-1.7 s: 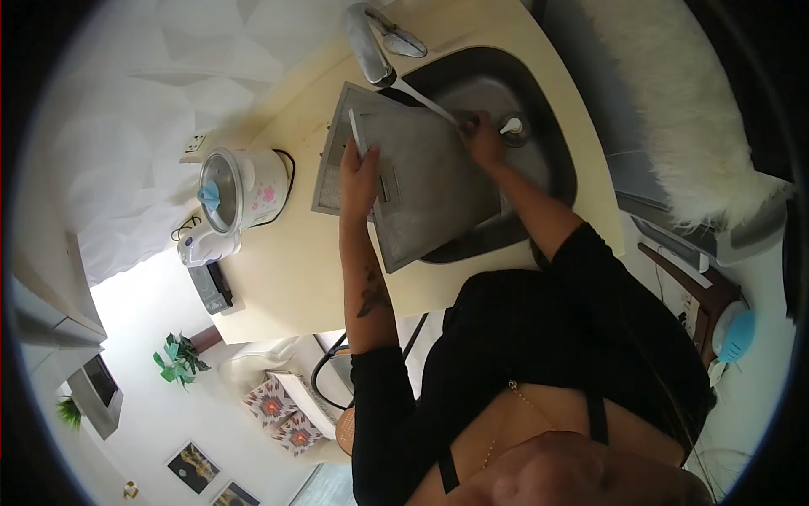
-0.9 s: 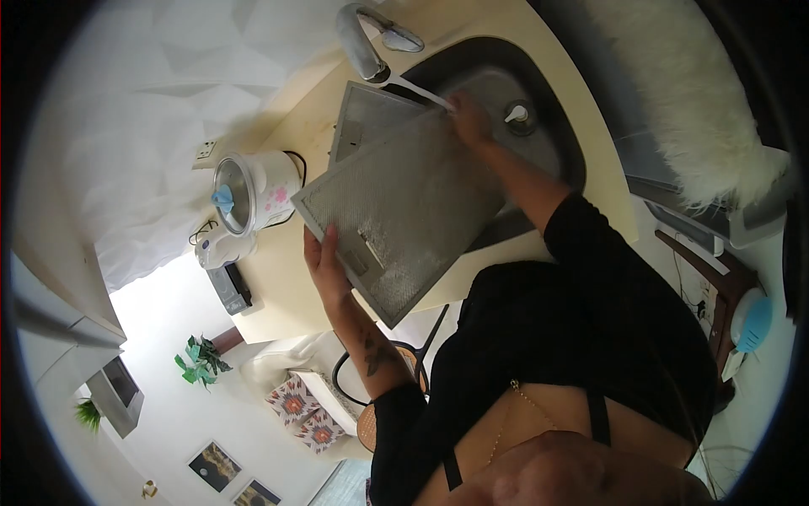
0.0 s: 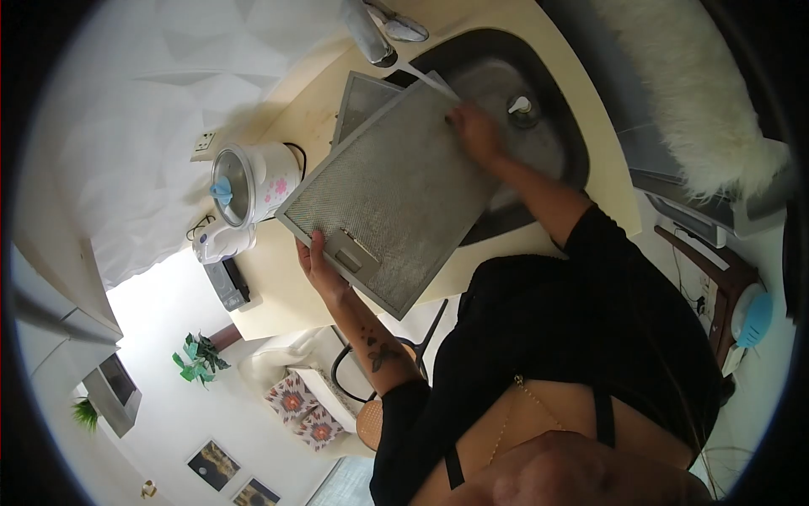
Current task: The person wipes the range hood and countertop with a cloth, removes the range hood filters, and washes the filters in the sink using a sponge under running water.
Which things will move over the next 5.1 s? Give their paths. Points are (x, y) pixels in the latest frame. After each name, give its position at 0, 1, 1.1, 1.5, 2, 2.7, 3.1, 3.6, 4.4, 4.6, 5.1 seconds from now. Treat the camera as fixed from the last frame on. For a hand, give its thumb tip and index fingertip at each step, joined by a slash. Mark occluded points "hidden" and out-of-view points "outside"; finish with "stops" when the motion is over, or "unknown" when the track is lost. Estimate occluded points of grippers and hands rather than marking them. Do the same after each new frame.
metal mesh range hood filter: (392, 196) (412, 185) (409, 190) (406, 179) (407, 172) (398, 176) (391, 194) (424, 183) (413, 172) (421, 170) (437, 150)
yellow and green sponge: (451, 120) (414, 170) (434, 151) (432, 181) (444, 163) (488, 122) (456, 95) (518, 102) (556, 137) (551, 131) (468, 138)
left hand: (316, 232)/(308, 214) (335, 219)/(331, 204) (331, 223)/(327, 208) (328, 222)/(327, 209) (328, 212)/(330, 199) (325, 215)/(326, 202) (321, 225)/(318, 208) (386, 195)/(376, 171) (392, 227)/(406, 222) (382, 219)/(393, 207) (387, 171)/(382, 157)
right hand: (449, 121)/(456, 119) (421, 168)/(417, 154) (444, 157)/(437, 144) (445, 169)/(441, 157) (460, 164)/(451, 151) (490, 126)/(484, 116) (459, 106)/(455, 93) (519, 108)/(512, 85) (550, 144)/(555, 123) (546, 140)/(550, 118) (462, 145)/(461, 121)

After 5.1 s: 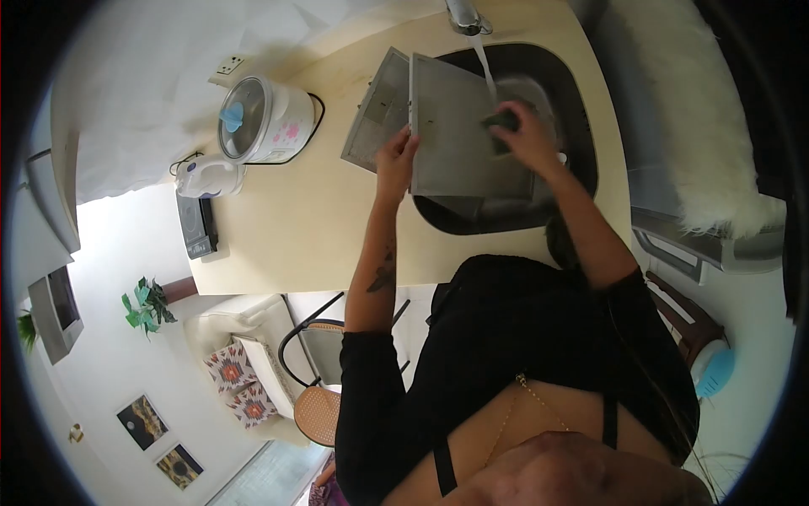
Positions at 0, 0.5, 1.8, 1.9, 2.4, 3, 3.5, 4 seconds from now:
metal mesh range hood filter: (468, 133) (470, 129) (473, 123) (473, 123) (477, 110) (477, 119) (484, 107) (469, 121)
yellow and green sponge: (502, 129) (488, 164) (430, 161) (429, 161) (429, 124) (539, 140) (453, 127) (494, 119)
left hand: (415, 138)/(411, 125) (410, 128)/(412, 124) (390, 133)/(421, 127) (391, 132)/(425, 127) (411, 124)/(427, 122) (431, 126)/(424, 115) stops
right hand: (495, 133)/(499, 113) (483, 172)/(483, 153) (428, 155)/(432, 138) (426, 152)/(428, 137) (430, 109)/(440, 106) (532, 148)/(539, 135) (454, 116)/(457, 102) (497, 121)/(497, 105)

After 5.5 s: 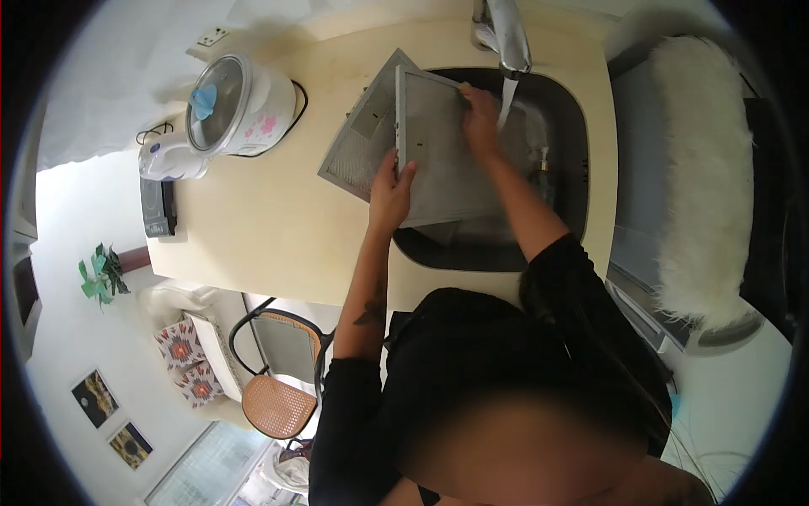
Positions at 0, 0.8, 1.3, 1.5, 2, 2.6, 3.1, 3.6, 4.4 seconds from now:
yellow and green sponge: (465, 94) (517, 147) (547, 185) (557, 199) (552, 193) (552, 183) (555, 174) (492, 131) (488, 142)
soap pump bottle: (544, 185) (527, 204) (536, 212) (558, 230) (547, 215) (545, 215) (547, 208) (530, 202) (530, 202)
left hand: (413, 164)/(400, 151) (405, 169)/(386, 144) (480, 180)/(478, 162) (500, 160)/(516, 160) (514, 157)/(539, 156) (517, 158)/(538, 157) (511, 156)/(531, 155) (476, 112)/(501, 111) (435, 154)/(430, 147)
right hand: (471, 111)/(472, 94) (522, 172)/(534, 168) (540, 218)/(546, 194) (543, 210)/(557, 189) (556, 193)/(558, 185) (554, 190)/(561, 173) (559, 181)/(564, 166) (478, 121)/(488, 109) (477, 107)/(486, 132)

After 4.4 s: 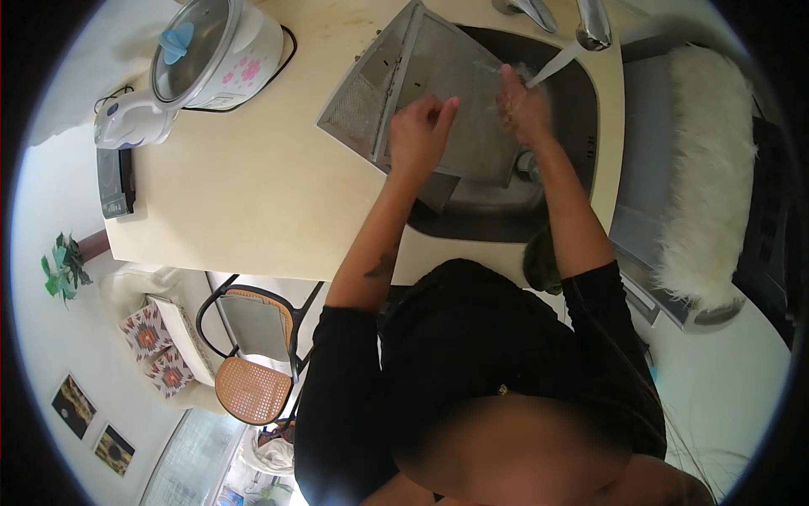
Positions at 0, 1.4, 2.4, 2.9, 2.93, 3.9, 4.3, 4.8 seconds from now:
metal mesh range hood filter: (455, 101) (545, 168) (616, 173) (609, 137) (605, 133) (570, 103) (494, 52) (494, 23)
metal mesh range hood filter: (362, 101) (362, 101) (362, 101) (362, 101) (362, 101) (422, 135) (400, 136) (469, 151)
yellow and green sponge: (508, 106) (625, 149) (729, 269) (741, 237) (741, 231) (655, 113) (630, 97) (593, 77)
left hand: (457, 112)/(447, 104) (480, 97)/(480, 77) (533, 150)/(512, 130) (501, 143)/(504, 142) (499, 139)/(502, 137) (388, 105)/(373, 96) (382, 165)/(355, 152) (450, 154)/(435, 136)
right hand: (502, 68)/(506, 95) (607, 159)/(617, 132) (721, 255)/(734, 226) (725, 215)/(748, 184) (725, 208)/(749, 178) (639, 106)/(638, 74) (550, 15)/outside (600, 68)/(603, 40)

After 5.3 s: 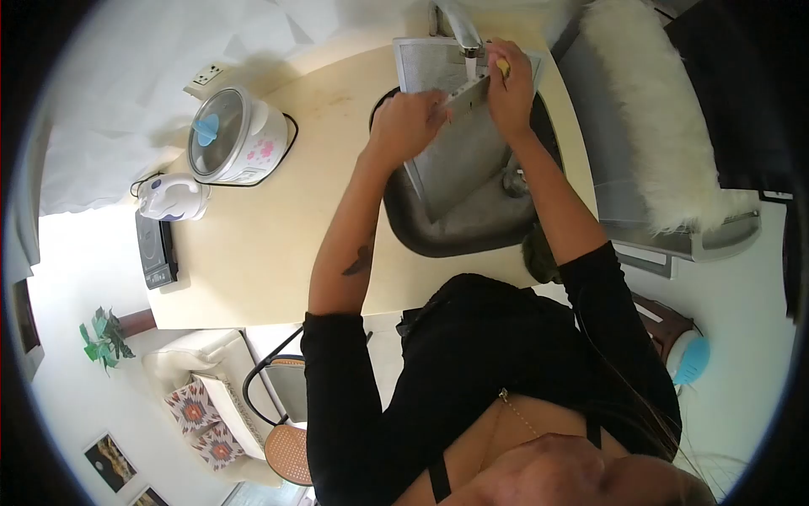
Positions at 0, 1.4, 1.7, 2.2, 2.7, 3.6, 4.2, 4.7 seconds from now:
metal mesh range hood filter: (461, 154) (471, 122) (458, 124) (463, 127) (470, 112) (477, 119) (445, 126) (461, 129)
yellow and green sponge: (503, 68) (433, 166) (476, 161) (463, 184) (441, 164) (450, 197) (475, 113) (481, 83)
left hand: (447, 111)/(439, 103) (444, 83)/(437, 79) (435, 89)/(426, 86) (441, 90)/(433, 91) (446, 80)/(435, 79) (456, 82)/(434, 87) (417, 120)/(398, 127) (447, 118)/(432, 109)
right hand: (480, 67)/(486, 46) (435, 162)/(440, 156) (481, 158)/(486, 151) (457, 178)/(464, 167) (443, 159)/(453, 151) (460, 180)/(463, 185) (474, 120)/(476, 113) (479, 88)/(489, 82)

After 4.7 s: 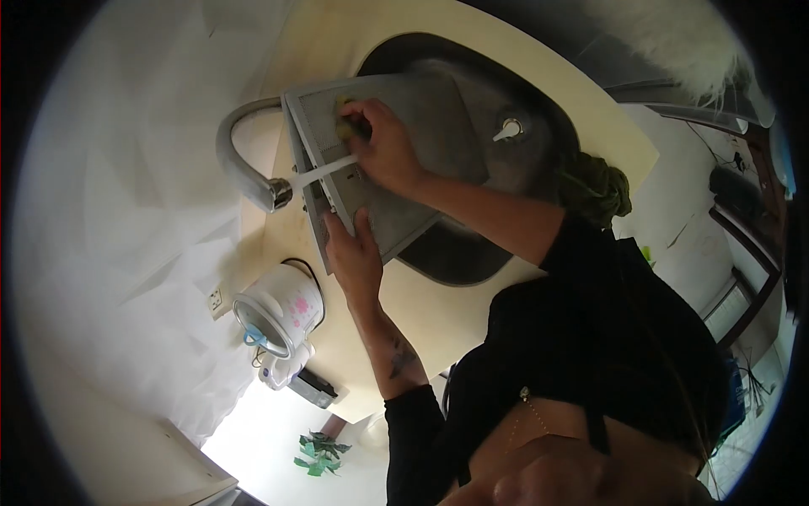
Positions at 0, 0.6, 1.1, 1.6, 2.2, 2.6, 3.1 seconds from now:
metal mesh range hood filter: (394, 171) (398, 167) (378, 160) (403, 157) (411, 176) (426, 219) (406, 314)
yellow and green sponge: (351, 121) (360, 102) (389, 106) (335, 132) (435, 241) hidden hidden
left hand: (361, 211)/(345, 211) (364, 212)/(349, 210) (353, 209)/(339, 207) (362, 214)/(346, 193) (376, 227)/(360, 195) (410, 287)/(390, 242) (313, 325)/(298, 287)
right hand: (357, 127)/(355, 111) (372, 110)/(368, 103) (389, 110)/(392, 94) (354, 160)/(336, 144) (437, 238)/(428, 211) (453, 295)/(427, 247) (487, 346)/(422, 357)

